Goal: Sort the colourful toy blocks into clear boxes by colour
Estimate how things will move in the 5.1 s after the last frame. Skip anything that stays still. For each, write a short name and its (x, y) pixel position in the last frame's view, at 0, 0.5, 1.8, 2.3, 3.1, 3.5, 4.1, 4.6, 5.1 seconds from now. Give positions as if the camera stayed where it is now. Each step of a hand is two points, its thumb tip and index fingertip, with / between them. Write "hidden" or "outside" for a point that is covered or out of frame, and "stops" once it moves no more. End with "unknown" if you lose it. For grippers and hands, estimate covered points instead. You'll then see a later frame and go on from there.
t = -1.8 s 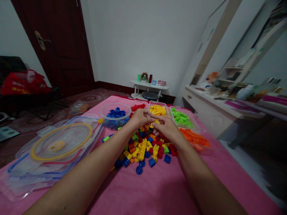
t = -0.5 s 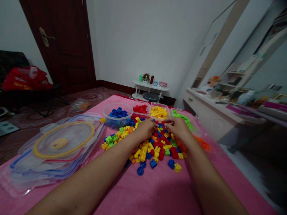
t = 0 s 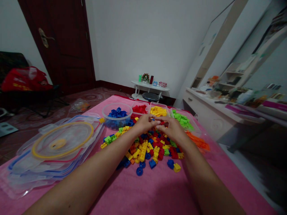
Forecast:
pile of mixed colourful toy blocks: (146, 145) (146, 145) (146, 145) (146, 145) (146, 145) (148, 140) (148, 140) (147, 139) (146, 141)
left hand: (161, 123)/(159, 121) (164, 122)/(161, 125) (147, 112)/(148, 114) (149, 114)/(151, 116) (150, 113)/(151, 116) (145, 99)/(147, 101) (142, 94)/(143, 95) (132, 85)/(134, 84) (133, 88)/(137, 87)

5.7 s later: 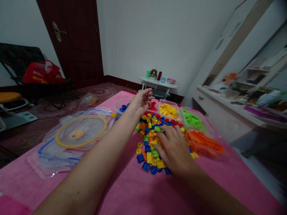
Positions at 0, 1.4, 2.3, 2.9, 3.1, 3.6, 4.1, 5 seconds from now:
long orange block: hidden hidden hidden (180, 120) (182, 120) (217, 123) hidden hidden
pile of mixed colourful toy blocks: (158, 141) (164, 142) (171, 145) stops
left hand: (150, 90)/(152, 89) (169, 126)/(169, 126) (149, 127)/(152, 122) (161, 122)/(161, 121) (173, 123)/(175, 121) (177, 124)/(177, 121) (169, 120)/(169, 119) (147, 132)/(148, 133)
right hand: (156, 145)/(155, 138) (180, 163)/(179, 146) (164, 135)/(168, 137) (173, 123)/(175, 124) (177, 120)/(177, 117) (209, 123)/(210, 123) (206, 126)/(204, 127) (147, 160)/(146, 157)

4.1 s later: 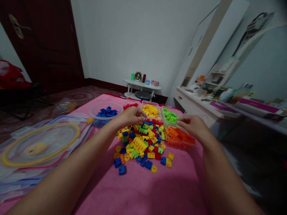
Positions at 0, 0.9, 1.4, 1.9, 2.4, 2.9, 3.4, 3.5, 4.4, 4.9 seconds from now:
left hand: (145, 120)/(147, 119) (125, 134)/(127, 135) (129, 143)/(134, 131) (130, 129)/(134, 122) (145, 126)/(149, 121) (132, 129)/(132, 131) (131, 136)/(133, 132) (131, 136)/(133, 132) (133, 132)/(133, 129) (140, 145)/(145, 133)
right hand: (178, 122)/(177, 123) (123, 163)/(123, 160) (144, 136)/(145, 135) (144, 133)/(143, 133) (146, 131)/(146, 128) (175, 127)/(178, 124) (162, 129)/(162, 129) (159, 130)/(159, 129) (145, 140)/(142, 139) (148, 136)/(146, 134)

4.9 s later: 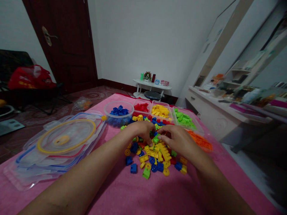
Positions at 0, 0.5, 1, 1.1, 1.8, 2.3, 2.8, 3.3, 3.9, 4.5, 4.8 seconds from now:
pile of mixed colourful toy blocks: (152, 149) (152, 149) (152, 149) (152, 149) (148, 137) (150, 137) (149, 137) (149, 146) stops
left hand: (151, 146)/(156, 133) (135, 132)/(141, 132) (143, 122)/(147, 120) (144, 123)/(147, 121) (187, 164)/(183, 155) (179, 164)/(178, 160) (169, 145)/(168, 144) (155, 134)/(157, 130) (156, 133)/(156, 130) (156, 135)/(158, 133) (154, 125)/(157, 126)
right hand: (161, 136)/(158, 135) (166, 139)/(164, 137) (158, 145)/(153, 131) (158, 141)/(152, 126) (186, 124)/(184, 125) (179, 126)/(178, 128) (177, 126)/(175, 128) (167, 135)/(165, 135) (161, 143)/(155, 143) (158, 147)/(156, 148) (160, 143)/(157, 139)

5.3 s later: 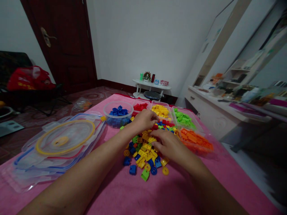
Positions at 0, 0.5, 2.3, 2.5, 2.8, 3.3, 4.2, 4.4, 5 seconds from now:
small blue block: hidden hidden (154, 110) (138, 100) hidden hidden hidden hidden hidden
left hand: (155, 121)/(159, 121) (158, 119)/(154, 122) (157, 107)/(158, 109) (141, 96)/(142, 101) (129, 102)/(128, 105) (101, 165)/(101, 169) (151, 123)/(151, 123) (154, 127)/(154, 128) (157, 126)/(156, 120)
right hand: (154, 142)/(148, 139) (170, 129)/(169, 129) (169, 120)/(165, 119) (171, 119)/(168, 118) (172, 119)/(168, 118) (172, 119)/(168, 117) (155, 137)/(151, 134) (165, 130)/(162, 128) (155, 131)/(152, 124)

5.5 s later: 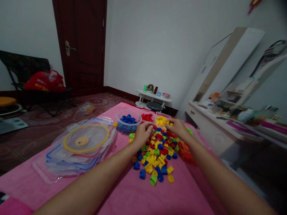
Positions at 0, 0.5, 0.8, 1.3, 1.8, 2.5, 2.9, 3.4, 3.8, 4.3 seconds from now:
left hand: (153, 128)/(156, 126) (156, 144)/(159, 140) (154, 143)/(159, 141) (153, 143)/(155, 143) (153, 139)/(156, 138) stops
right hand: (166, 125)/(165, 124) (162, 137)/(159, 133) (163, 142)/(158, 135) (162, 143)/(161, 139) (159, 143)/(155, 138) (156, 143)/(155, 139) (156, 143)/(155, 139) (163, 135)/(161, 132) (162, 134)/(161, 132) (155, 125)/(156, 125)

